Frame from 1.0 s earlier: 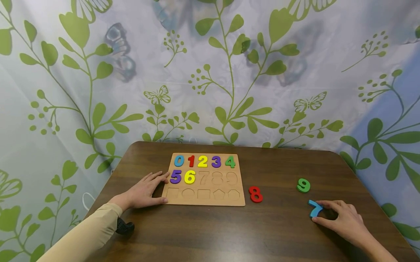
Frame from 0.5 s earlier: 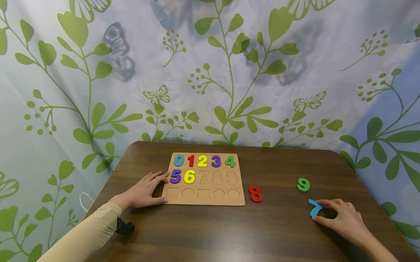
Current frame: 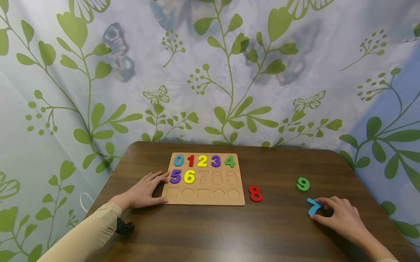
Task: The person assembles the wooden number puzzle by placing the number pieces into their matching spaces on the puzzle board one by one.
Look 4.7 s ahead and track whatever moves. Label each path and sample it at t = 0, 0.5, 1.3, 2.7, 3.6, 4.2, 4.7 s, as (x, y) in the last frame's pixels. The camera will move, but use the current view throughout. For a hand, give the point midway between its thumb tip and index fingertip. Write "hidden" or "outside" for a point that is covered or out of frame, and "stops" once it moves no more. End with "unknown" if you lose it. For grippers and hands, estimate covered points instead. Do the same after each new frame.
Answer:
blue number 7 piece: (314, 206) (300, 194) (266, 179) (232, 173) (220, 173) (211, 173) (205, 175)
right hand: (317, 208) (302, 197) (268, 183) (234, 177) (221, 176) (212, 176) (207, 177)

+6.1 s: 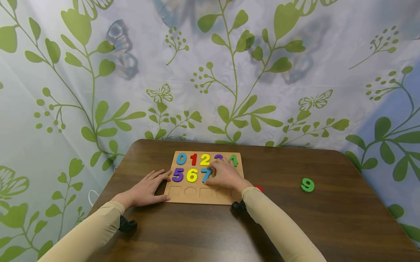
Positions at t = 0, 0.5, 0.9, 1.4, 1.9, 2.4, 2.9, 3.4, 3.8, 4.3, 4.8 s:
right hand: (208, 177) (208, 177) (208, 177) (216, 170) (237, 168) (251, 177) (258, 192) (261, 194) stops

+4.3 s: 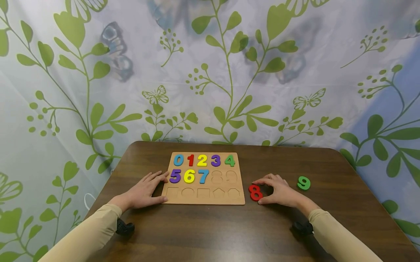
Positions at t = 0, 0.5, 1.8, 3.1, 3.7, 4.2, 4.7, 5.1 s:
red number 8 piece: (255, 192) (255, 192) (255, 192) (255, 189) (248, 183) (240, 180) (230, 177) (223, 176)
right hand: (259, 193) (259, 193) (259, 194) (259, 191) (251, 185) (242, 182) (232, 179) (225, 177)

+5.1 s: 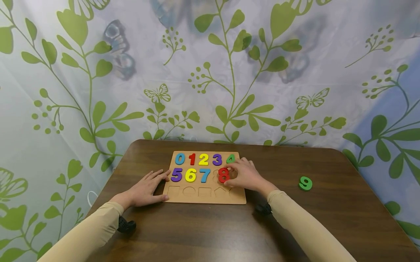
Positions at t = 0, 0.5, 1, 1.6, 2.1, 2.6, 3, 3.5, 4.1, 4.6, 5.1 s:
right hand: (226, 177) (222, 177) (221, 177) (221, 177) (221, 177) (226, 173) (236, 170) (256, 171) (287, 175) (306, 179) (315, 183)

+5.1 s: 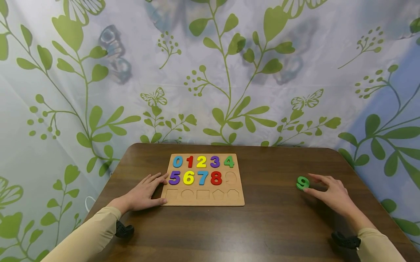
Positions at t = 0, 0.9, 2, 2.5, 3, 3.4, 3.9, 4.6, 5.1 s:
green number 9 piece: (303, 183) (302, 183) (302, 183) (302, 183) (296, 179) (286, 176) (271, 172) (250, 172) (238, 174)
right hand: (311, 182) (308, 184) (307, 184) (307, 184) (301, 180) (291, 177) (276, 174) (254, 175) (242, 176)

